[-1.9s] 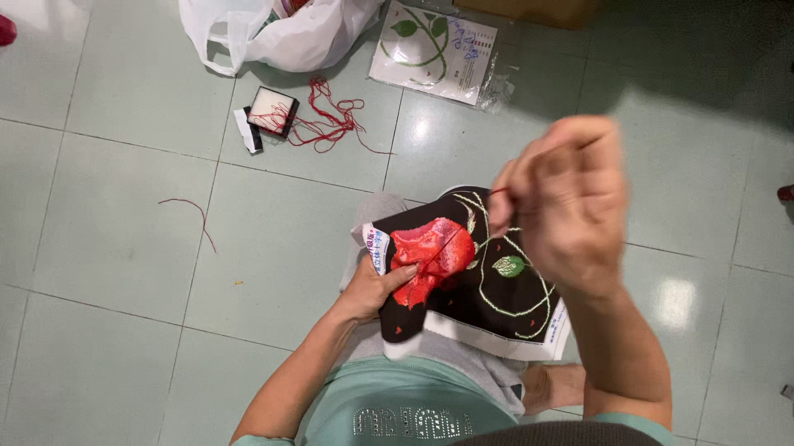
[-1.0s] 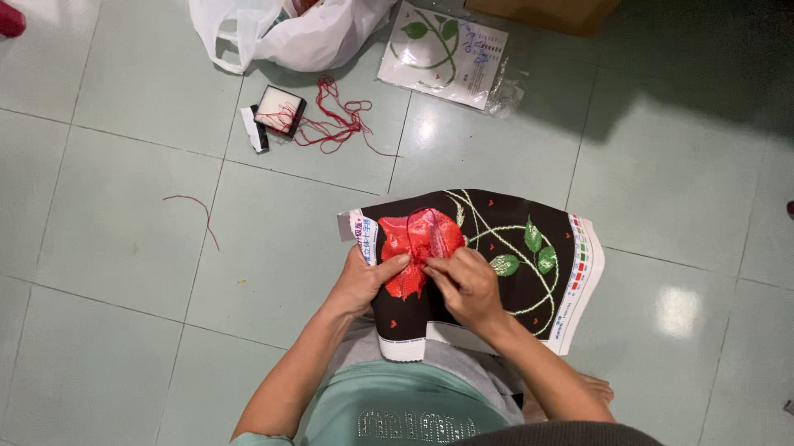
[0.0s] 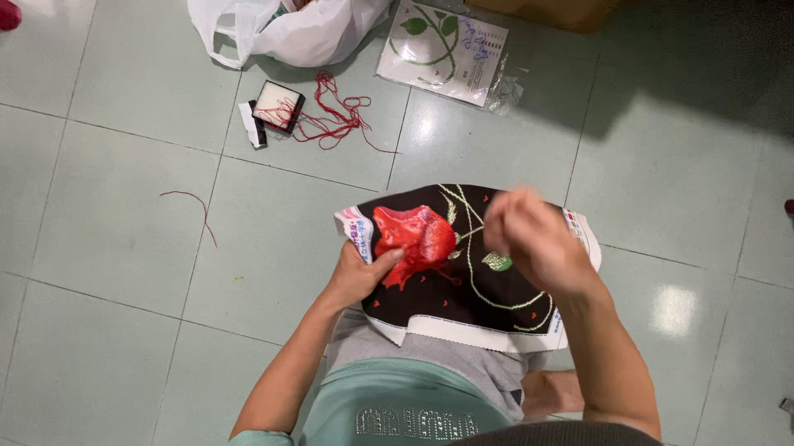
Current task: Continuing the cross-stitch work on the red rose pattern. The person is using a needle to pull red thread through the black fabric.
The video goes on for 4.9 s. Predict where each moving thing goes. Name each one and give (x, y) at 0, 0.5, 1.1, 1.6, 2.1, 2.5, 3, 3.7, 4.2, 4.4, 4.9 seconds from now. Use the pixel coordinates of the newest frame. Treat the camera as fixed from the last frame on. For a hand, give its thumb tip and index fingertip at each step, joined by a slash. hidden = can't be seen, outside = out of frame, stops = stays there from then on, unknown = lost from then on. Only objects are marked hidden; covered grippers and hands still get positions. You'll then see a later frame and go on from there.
needle with red thread: (454, 266) (469, 161) (416, 221) (412, 219) (410, 217) (415, 217) (409, 184) (435, 138) (413, 183) stops
left hand: (400, 255)/(398, 239) (412, 269)/(408, 246) (353, 248)/(333, 223) (393, 261)/(381, 237) (398, 238)/(404, 228) (401, 237)/(405, 234) (427, 293)/(429, 292) (431, 297)/(432, 290) (419, 306)/(418, 265) (420, 306)/(421, 266) (412, 297)/(408, 263)
right hand: (510, 214)/(486, 219) (526, 126)/(523, 121) (436, 248)/(437, 240) (397, 236)/(399, 239) (422, 235)/(424, 240) (431, 219)/(428, 221) (436, 123)/(426, 126) (393, 157)/(382, 147) (393, 235)/(390, 233) (394, 225)/(392, 225) (391, 221)/(392, 222)

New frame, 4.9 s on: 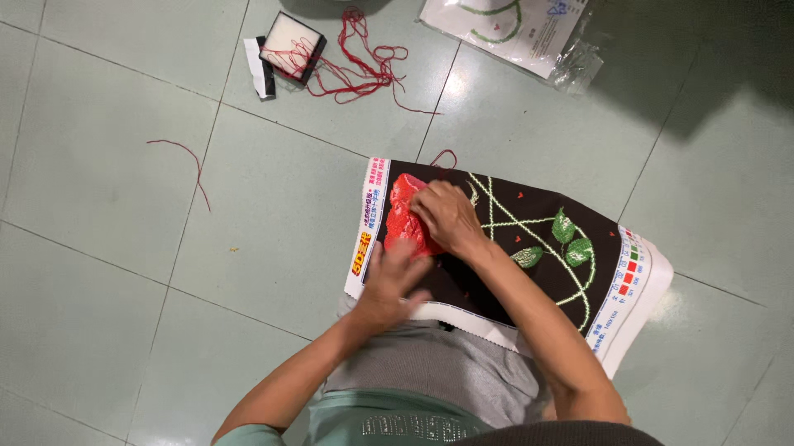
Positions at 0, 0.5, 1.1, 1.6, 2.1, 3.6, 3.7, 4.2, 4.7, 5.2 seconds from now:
black cross-stitch fabric with red rose: (502, 256) (502, 261) (496, 260) (480, 258) (475, 256) (480, 247) (486, 258) stops
needle with red thread: (444, 160) (444, 211) (446, 227) (570, 197) (710, 163) (639, 110) (640, 124) (583, 175) (525, 175) (514, 178)
left hand: (427, 295)/(429, 260) (400, 220)/(388, 213) (420, 252)/(414, 246) (400, 249)/(388, 244) (388, 239)/(338, 209) (397, 196)/(354, 167) (425, 173)/(405, 138) (577, 175)/(573, 126) (523, 189)/(512, 165) (510, 191)/(511, 173)
right hand: (414, 207)/(416, 208) (434, 257)/(436, 257) (443, 291)/(443, 285) unknown

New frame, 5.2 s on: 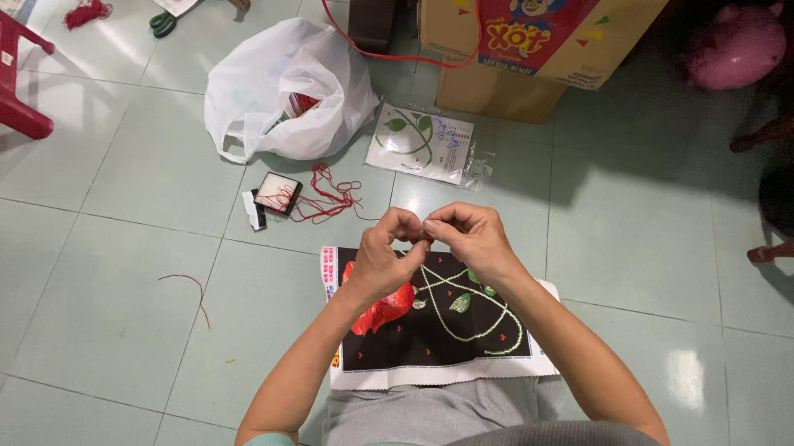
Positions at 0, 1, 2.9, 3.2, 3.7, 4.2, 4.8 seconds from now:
needle with red thread: (426, 235) (436, 233) hidden (469, 260) (399, 315) (400, 333) (402, 320)
left hand: (426, 245)/(421, 231) (423, 249)/(421, 250) (374, 290)/(329, 291) (375, 307)/(365, 299) (395, 328)/(377, 301) (388, 334)/(374, 310) (396, 343)/(381, 314)
right hand: (425, 222)/(426, 221) (446, 208)/(445, 214) unknown

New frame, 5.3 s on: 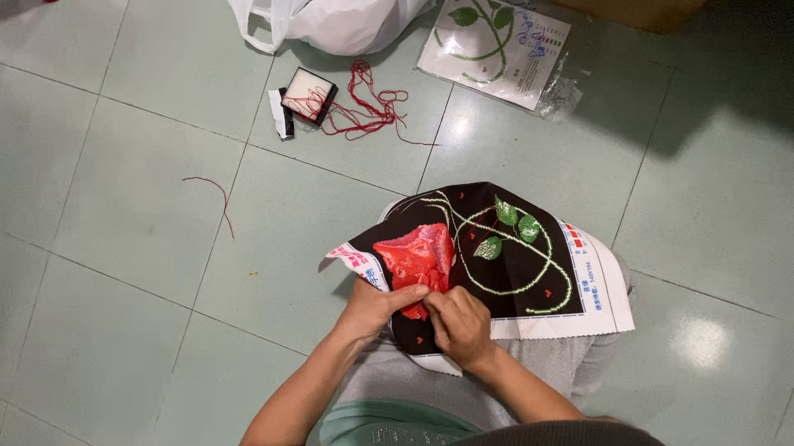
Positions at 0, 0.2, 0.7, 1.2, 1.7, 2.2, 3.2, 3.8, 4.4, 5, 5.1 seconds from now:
black cross-stitch fabric with red rose: (481, 265) (481, 265) (479, 265) (479, 265) (480, 265) (480, 265) (478, 257) (478, 246) (475, 254) stops
needle with red thread: (428, 295) (423, 298) (431, 283) (430, 282) (431, 282) (431, 282) (429, 274) (438, 265) (438, 268) (435, 275) (435, 274)
left hand: (428, 294)/(414, 260) (424, 286)/(414, 262) (423, 294)/(405, 258) (424, 295)/(406, 259) (423, 296)/(406, 262) (424, 293)/(406, 258) (427, 286)/(401, 258) (429, 279)/(415, 256) (426, 275)/(420, 250) (420, 279)/(419, 259) (420, 281)/(419, 261)
right hand: (429, 303)/(423, 300) (432, 308)/(429, 298) (445, 289)/(433, 282) (447, 290)/(428, 279) (449, 290)/(430, 282) (454, 285)/(431, 283) (446, 285)/(428, 279) (450, 278)/(435, 268) stops

